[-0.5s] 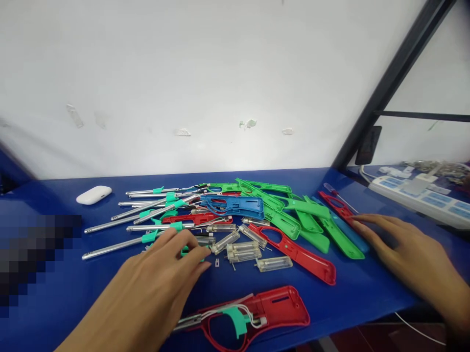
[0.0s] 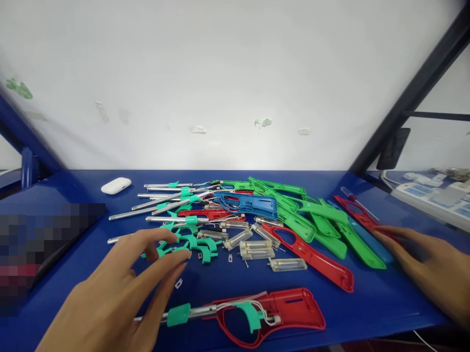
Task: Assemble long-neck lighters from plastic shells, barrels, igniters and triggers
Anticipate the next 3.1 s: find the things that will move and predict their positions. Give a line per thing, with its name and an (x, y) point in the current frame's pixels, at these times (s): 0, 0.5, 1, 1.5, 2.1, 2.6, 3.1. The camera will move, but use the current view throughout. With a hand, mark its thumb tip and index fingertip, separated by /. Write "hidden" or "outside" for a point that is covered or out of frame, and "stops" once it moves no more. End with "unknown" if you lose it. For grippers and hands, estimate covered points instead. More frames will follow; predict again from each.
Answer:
clear plastic fuel tank: (256, 245) (256, 245) (256, 245) (254, 247) (256, 272) (248, 277) (248, 284)
small white plastic lever clip: (230, 258) (230, 258) (230, 258) (222, 267) (210, 280) hidden hidden
left hand: (172, 269)/(187, 256) (194, 251)/(206, 252) (199, 256)/(212, 254) (215, 252)/(222, 260) (206, 279)/(206, 297) (215, 278)/(224, 284) (208, 281)/(231, 270)
right hand: (380, 233)/(374, 232) (372, 240)/(376, 218) (261, 253)/(260, 250) (263, 242)/(258, 245) (256, 275)/(249, 274) (255, 286)/(243, 275) (257, 289)/(243, 278)

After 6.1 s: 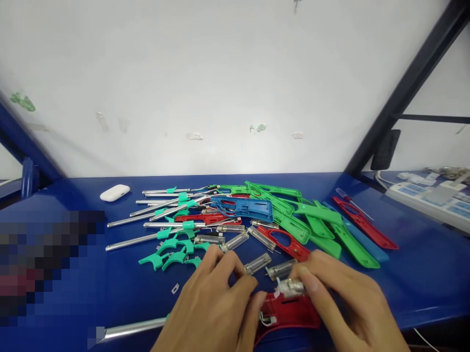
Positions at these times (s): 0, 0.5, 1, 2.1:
clear plastic fuel tank: (295, 287) (285, 292) (284, 292) (281, 294)
small white plastic lever clip: (278, 287) (269, 293) stops
left hand: (248, 284)/(256, 297) (247, 287)/(260, 307) (246, 285)/(260, 297) (254, 291)/(261, 303)
right hand: (305, 275)/(294, 284) (288, 277)/(282, 301) (287, 275)/(280, 297) (285, 283)/(267, 284)

